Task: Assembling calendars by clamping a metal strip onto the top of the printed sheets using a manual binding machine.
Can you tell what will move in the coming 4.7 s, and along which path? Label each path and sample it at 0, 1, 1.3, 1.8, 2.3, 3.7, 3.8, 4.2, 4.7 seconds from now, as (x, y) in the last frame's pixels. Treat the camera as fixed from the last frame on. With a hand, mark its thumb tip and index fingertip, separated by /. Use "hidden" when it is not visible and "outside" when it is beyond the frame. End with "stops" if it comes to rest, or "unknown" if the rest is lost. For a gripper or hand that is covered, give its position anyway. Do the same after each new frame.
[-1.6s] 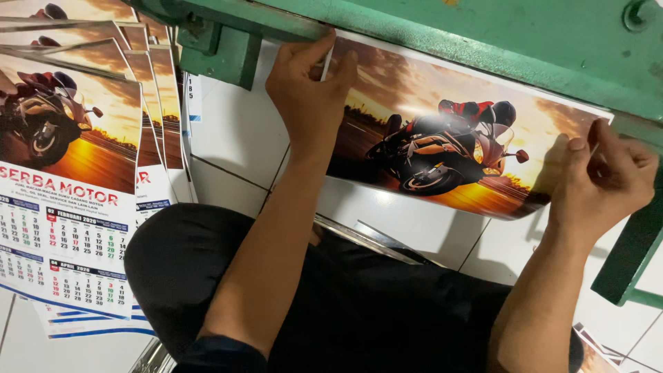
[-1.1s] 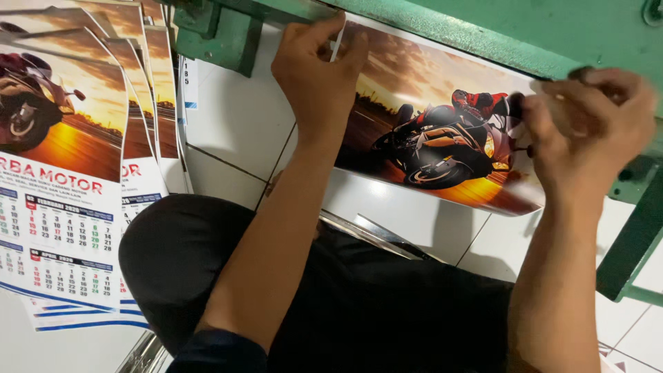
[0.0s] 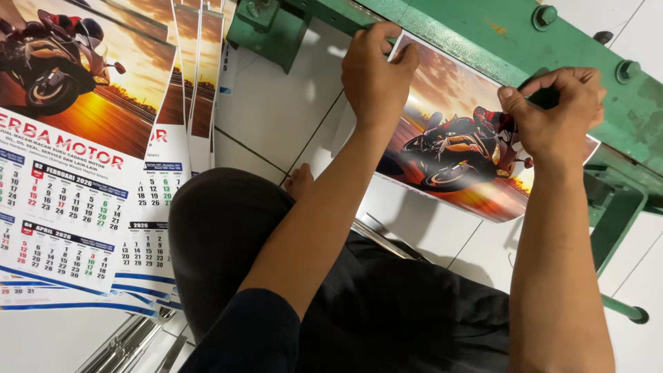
motorcycle calendar: (468, 140) (521, 150) (512, 145) (517, 155) (514, 153) (515, 184) (513, 183) (506, 171) (512, 177)
green binding machine crank lever: (606, 254) (606, 254) (606, 254) (606, 254) (606, 254) (606, 254) (606, 254) (606, 254) outside
left hand: (405, 56)/(399, 41) (461, 47)/(449, 35) (481, 59)/(452, 30) (550, 76)/(546, 18) (528, 75)/(536, 11) (559, 136)/(598, 81) (565, 136)/(608, 80) (565, 121)/(617, 61) (566, 127)/(619, 71)
right hand: (503, 99)/(524, 99) (572, 96)/(601, 98) (554, 94)/(589, 97) (554, 93)/(591, 94) (638, 136)/outside (616, 160)/(662, 160) (624, 159)/outside outside outside

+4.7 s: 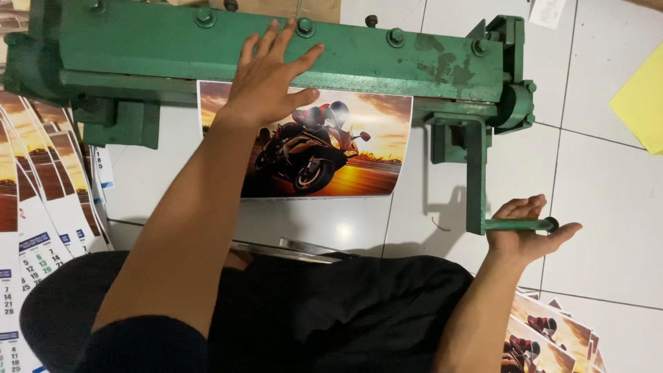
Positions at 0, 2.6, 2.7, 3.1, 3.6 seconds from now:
motorcycle calendar: (309, 150) (339, 139) (335, 145) (324, 165) (323, 168)
green binding machine crank lever: (477, 205) hidden (482, 216) (480, 221) (476, 235)
left hand: (317, 99)/(324, 52) (329, 129)/(333, 95) (328, 153)/(332, 118) (312, 184)/(319, 148) (301, 170)/(313, 158)

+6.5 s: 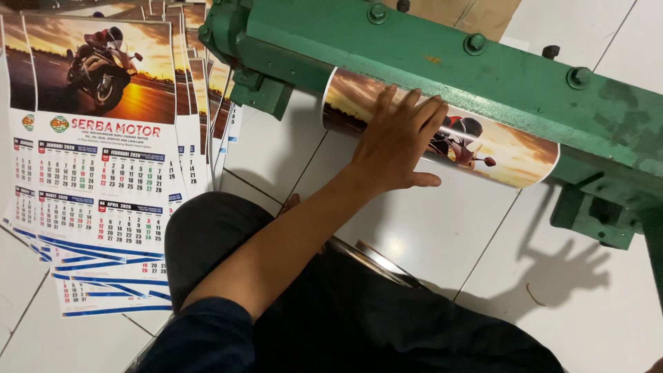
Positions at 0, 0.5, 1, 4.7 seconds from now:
green binding machine crank lever: hidden hidden (608, 290) (616, 276)
left hand: (441, 187)/(447, 111) (439, 188)/(447, 111) (430, 191)/(446, 113) (409, 178)/(439, 123)

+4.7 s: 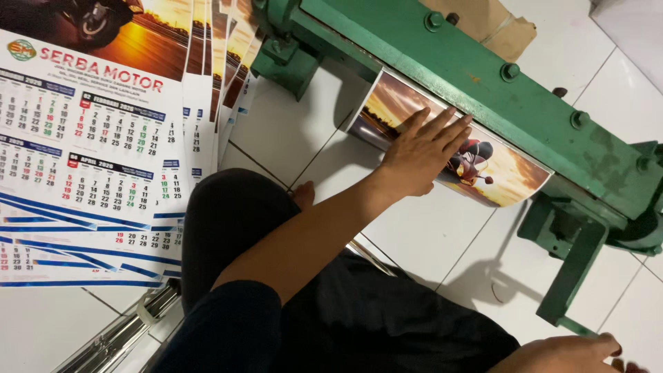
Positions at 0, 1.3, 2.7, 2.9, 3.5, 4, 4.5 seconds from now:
motorcycle calendar: (454, 145) (111, 21) (109, 99) stops
metal binding strip: hidden hidden (379, 215) (393, 223) (494, 158) (492, 92) (496, 86)
left hand: (429, 182)/(471, 135) outside (183, 87)/(165, 54) (361, 180)/(355, 131) (441, 102)/(438, 112) (416, 49)/(408, 58) (435, 41)/(413, 56)
right hand: (586, 351)/(600, 345) outside (380, 229)/(385, 225) (389, 230)/(393, 222) (532, 227)/(542, 225) (566, 138)/(573, 143) (566, 139)/(561, 137)

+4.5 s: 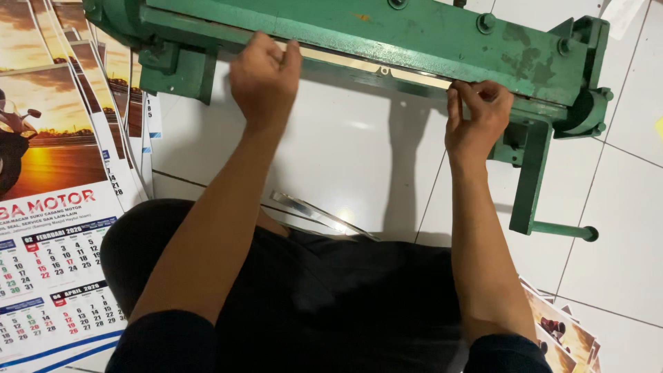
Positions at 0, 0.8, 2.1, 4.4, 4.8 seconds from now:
motorcycle calendar: (549, 352) (549, 352) outside (433, 314) (503, 211)
left hand: (294, 47)/(282, 70) (385, 134)/(370, 73) (359, 250)/(347, 202) (302, 276)/(300, 257) (310, 253)/(304, 231)
right hand: (458, 92)/(454, 90) (476, 277)/(482, 275) (510, 354)/outside unknown

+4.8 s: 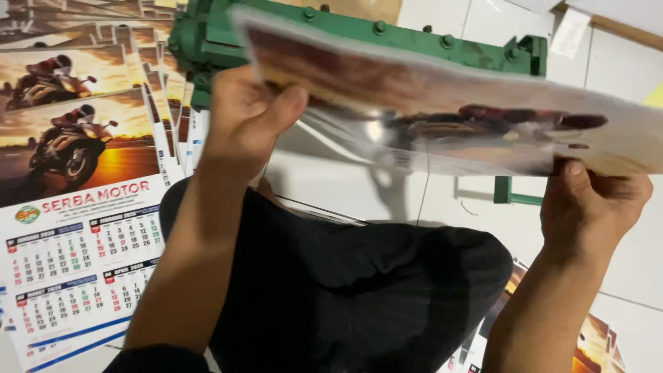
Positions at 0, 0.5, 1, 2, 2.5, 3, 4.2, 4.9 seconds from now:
motorcycle calendar: (445, 119) (374, 212) (369, 118) (362, 117) (359, 113) (363, 113) stops
left hand: (320, 109)/(316, 108) (295, 201)/(297, 195) (302, 79)/(288, 60) (297, 80)/(280, 60) (299, 81)/(284, 62) (300, 80)/(285, 61) (298, 80)/(285, 61) (297, 68)/(284, 65)
right hand: (561, 165)/(590, 149) (454, 230)/(453, 227) (446, 118)/(463, 91) (434, 113)/(439, 99) (439, 108)/(451, 98) (435, 101)/(443, 92) (441, 99)/(449, 95) (442, 100)/(447, 95)

